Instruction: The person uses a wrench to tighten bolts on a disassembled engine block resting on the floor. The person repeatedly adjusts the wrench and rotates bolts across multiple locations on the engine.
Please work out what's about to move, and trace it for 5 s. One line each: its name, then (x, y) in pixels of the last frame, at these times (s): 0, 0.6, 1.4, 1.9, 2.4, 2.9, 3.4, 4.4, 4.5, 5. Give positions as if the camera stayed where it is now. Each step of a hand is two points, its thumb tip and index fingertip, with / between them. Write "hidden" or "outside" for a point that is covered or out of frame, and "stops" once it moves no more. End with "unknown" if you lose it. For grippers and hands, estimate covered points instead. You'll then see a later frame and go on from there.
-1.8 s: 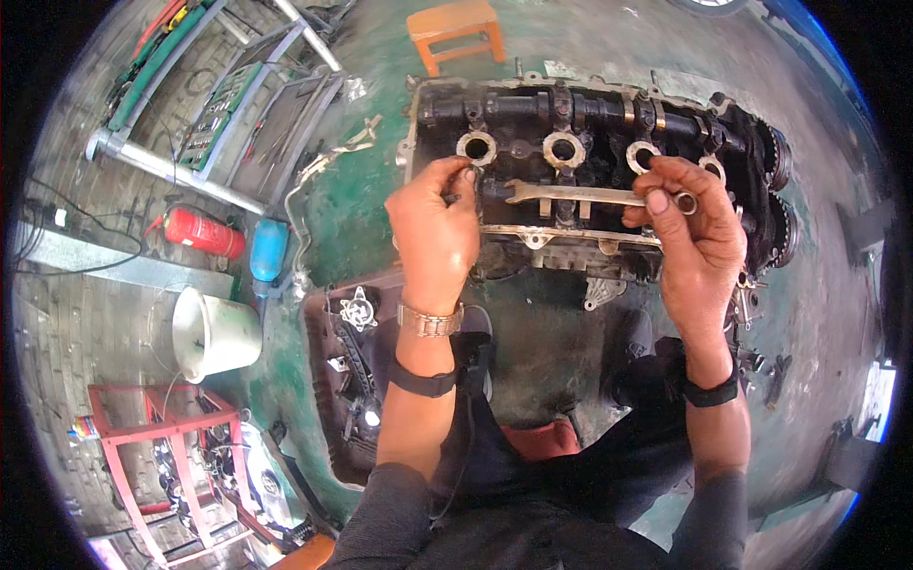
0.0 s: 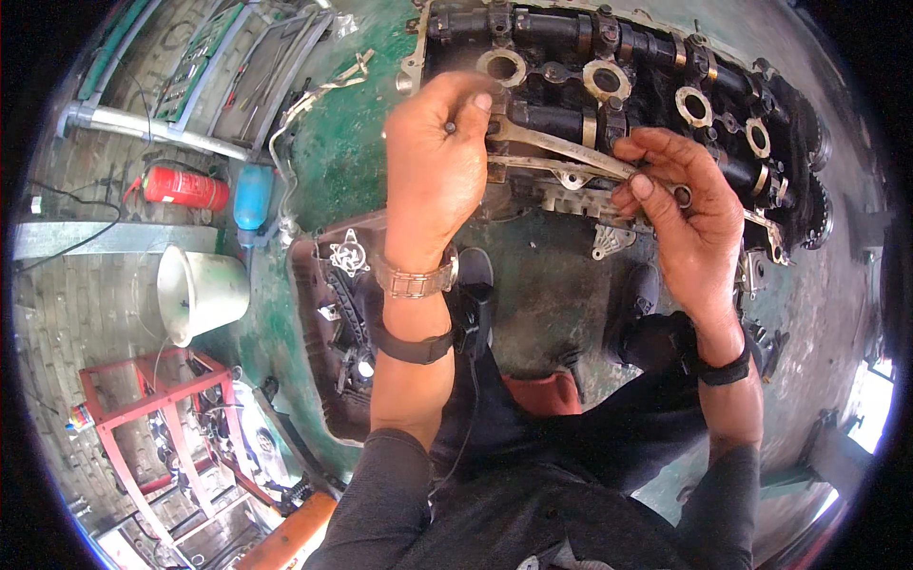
silver combination wrench: (588, 155) (574, 86) (593, 155) (568, 181) (548, 195) (580, 156) (600, 116) (497, 203) (494, 195) (519, 170)
left hand: (483, 97)/(488, 87) (473, 102)/(485, 89) (477, 107)/(485, 95) (480, 108)/(488, 96) (483, 101)/(488, 88) (483, 100)/(489, 87) (474, 105)/(488, 91) (450, 116)/(452, 96) (445, 106)/(446, 87) (432, 102)/(430, 81)
right hand: (638, 178)/(634, 134) (618, 52)/(633, 22) (637, 161)/(656, 159) (609, 217)/(604, 209) (566, 232)/(557, 214) (615, 176)/(613, 153) (643, 112)/(636, 96) (511, 256)/(531, 235) (508, 243)/(522, 226) (544, 212)/(549, 191)

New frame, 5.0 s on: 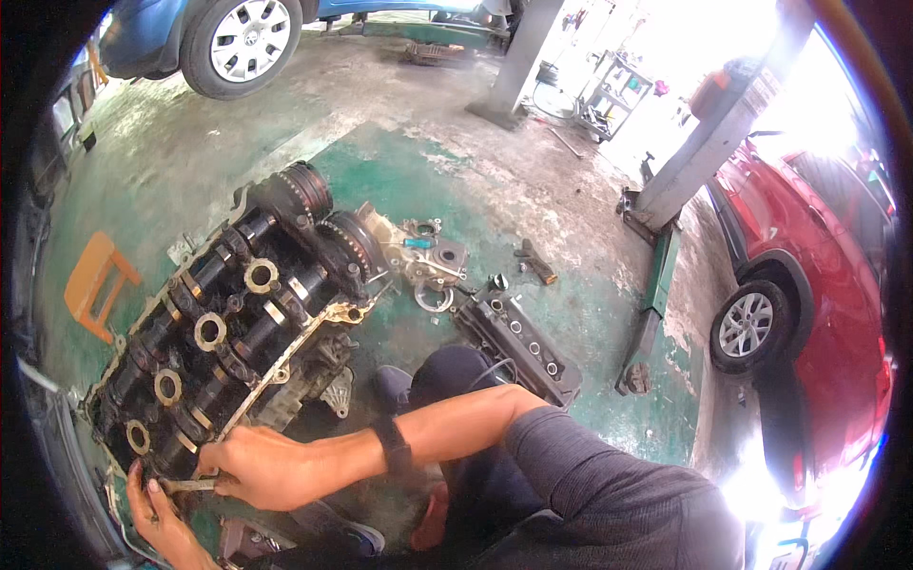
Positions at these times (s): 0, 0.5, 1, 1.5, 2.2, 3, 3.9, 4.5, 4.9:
silver combination wrench: (197, 484) (169, 452) (208, 445) (222, 453) (232, 484) (201, 426) (221, 451) (228, 482) (225, 468)
left hand: (144, 474)/(134, 456) (151, 478)/(139, 460) (161, 469)/(157, 453) (158, 461)/(153, 443) stops
right hand: (230, 489)/(220, 474) (163, 423)/(164, 401) (223, 434)/(225, 424) (234, 450)/(236, 444) (251, 495)/(235, 481) (203, 409)/(194, 392) (239, 443)/(232, 437) (250, 493)/(241, 486) (242, 469)/(238, 463)

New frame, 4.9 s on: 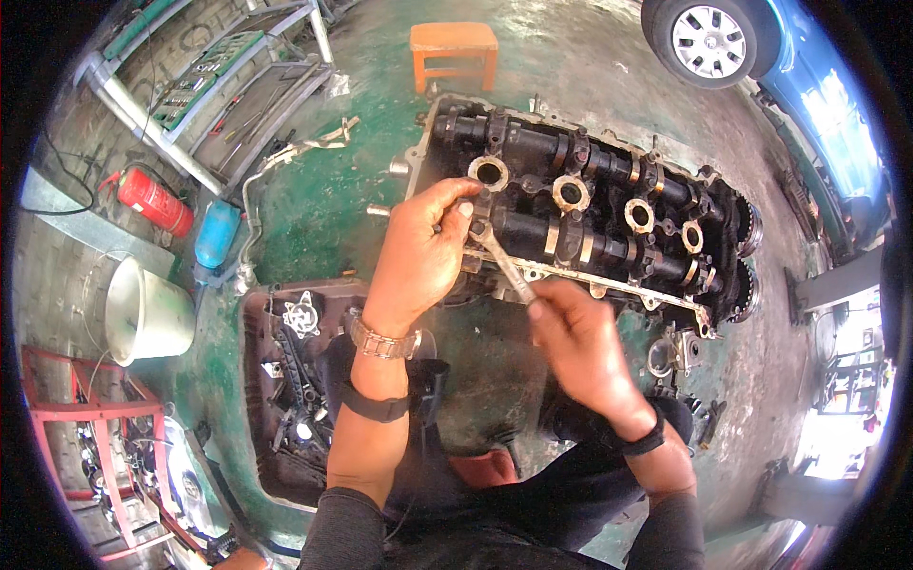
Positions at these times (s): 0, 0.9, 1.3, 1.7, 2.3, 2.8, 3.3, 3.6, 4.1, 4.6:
silver combination wrench: (519, 284) (546, 272) (533, 278) (533, 278) (538, 280) (537, 281) (524, 293) (504, 298) (482, 299) (546, 249)
right hand: (537, 303)/(532, 293) (578, 284)/(567, 272) (566, 296)/(550, 283) (564, 297)/(548, 284) (567, 303)/(549, 293) (569, 302)/(549, 292) (547, 321)/(530, 303) (519, 333)/(502, 317) (486, 331)/(470, 312) (581, 256)/(572, 245)

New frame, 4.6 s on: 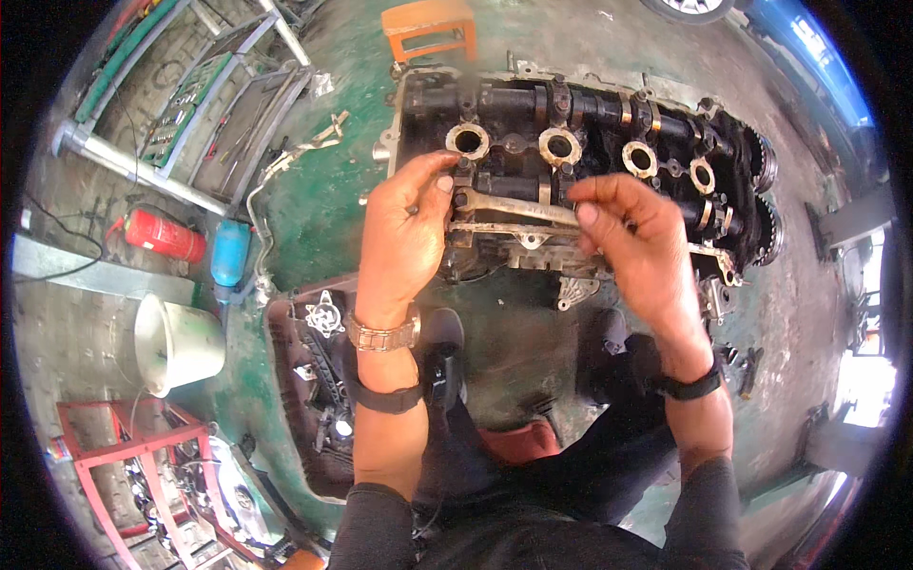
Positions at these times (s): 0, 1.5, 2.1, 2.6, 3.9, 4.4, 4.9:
silver combination wrench: (541, 211) (530, 247) (531, 250) (532, 251) (529, 234) (543, 239) (500, 273)
right hand: (580, 213)/(569, 202) (566, 261)/(546, 250) (565, 266)/(546, 256) (565, 269)/(545, 258) (559, 251)/(552, 238) (581, 250)/(565, 244) (518, 304)/(502, 292)

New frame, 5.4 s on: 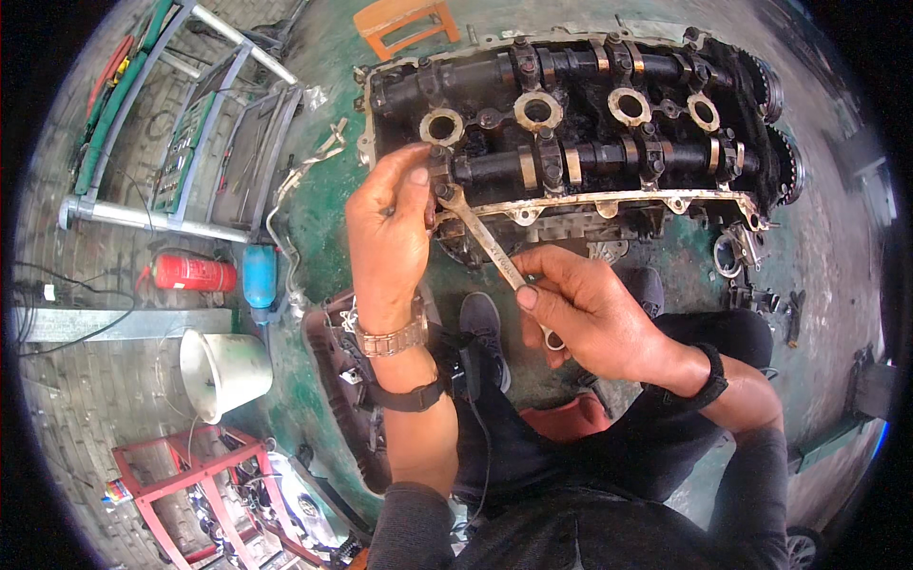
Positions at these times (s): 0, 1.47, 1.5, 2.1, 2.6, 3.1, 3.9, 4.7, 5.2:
silver combination wrench: (499, 261) (480, 264) (481, 264) (555, 175) (528, 224) (484, 268) (523, 216) (530, 230) (496, 260)
left hand: (427, 169)/(432, 155) (424, 174)/(430, 156) (425, 174)/(430, 155) (425, 168)/(430, 148) (424, 172)/(431, 155) (423, 169)/(431, 149) (436, 183)/(431, 154) stops
right hand: (520, 295)/(507, 280) (484, 302)/(479, 285) (486, 302)/(480, 285) (582, 192)/(569, 182) (566, 239)/(551, 228) (500, 306)/(491, 281) (548, 232)/(542, 213) (558, 247)/(545, 234) (512, 295)/(505, 264)

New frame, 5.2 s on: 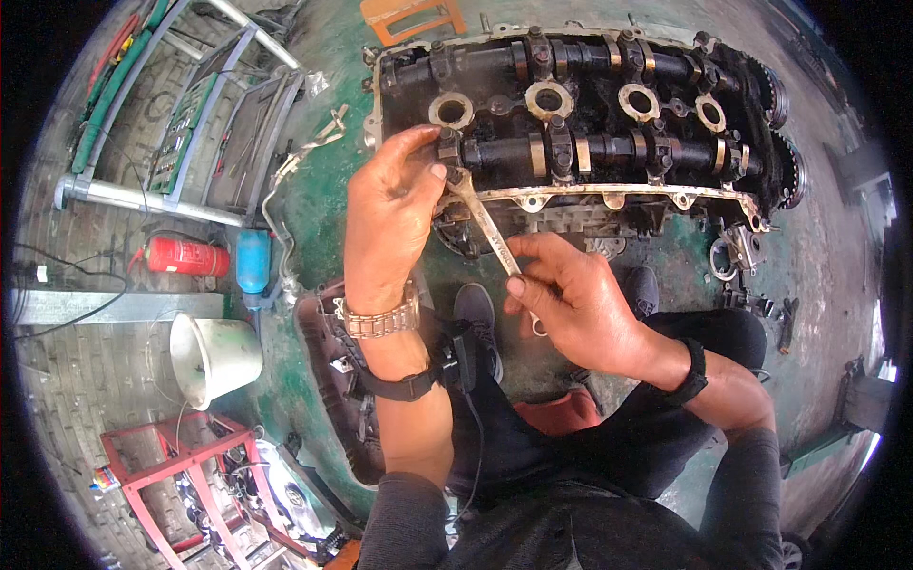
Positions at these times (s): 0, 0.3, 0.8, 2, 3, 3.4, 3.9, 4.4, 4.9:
silver combination wrench: (499, 247) (533, 215) (543, 203) (493, 250) (535, 195) (557, 168) (620, 113) (619, 117) (606, 128)
dark hex bolt: (455, 177) (456, 172) (461, 165) (456, 175) (452, 171) (454, 171) (448, 177) (430, 167) (429, 166)
dark hex bolt: (398, 191) (400, 191) (393, 192) (399, 192) (386, 199) (406, 209) (407, 210) (410, 193) (409, 198)
left hand: (444, 170)/(440, 139) (443, 171)/(439, 138) (438, 166)/(438, 137) (444, 170)/(442, 138) (425, 163)/(427, 146) (441, 186)/(434, 172) (441, 185)/(434, 168) (436, 177)/(422, 174) (437, 174)/(422, 177)
right hand: (514, 282)/(509, 252) (557, 232)/(548, 211) (577, 216)/(564, 198) (508, 293)/(504, 246) (573, 207)/(560, 192) (598, 181)/(584, 164) (669, 137)/(651, 114) (660, 143)/(646, 118) (647, 149)/(631, 126)

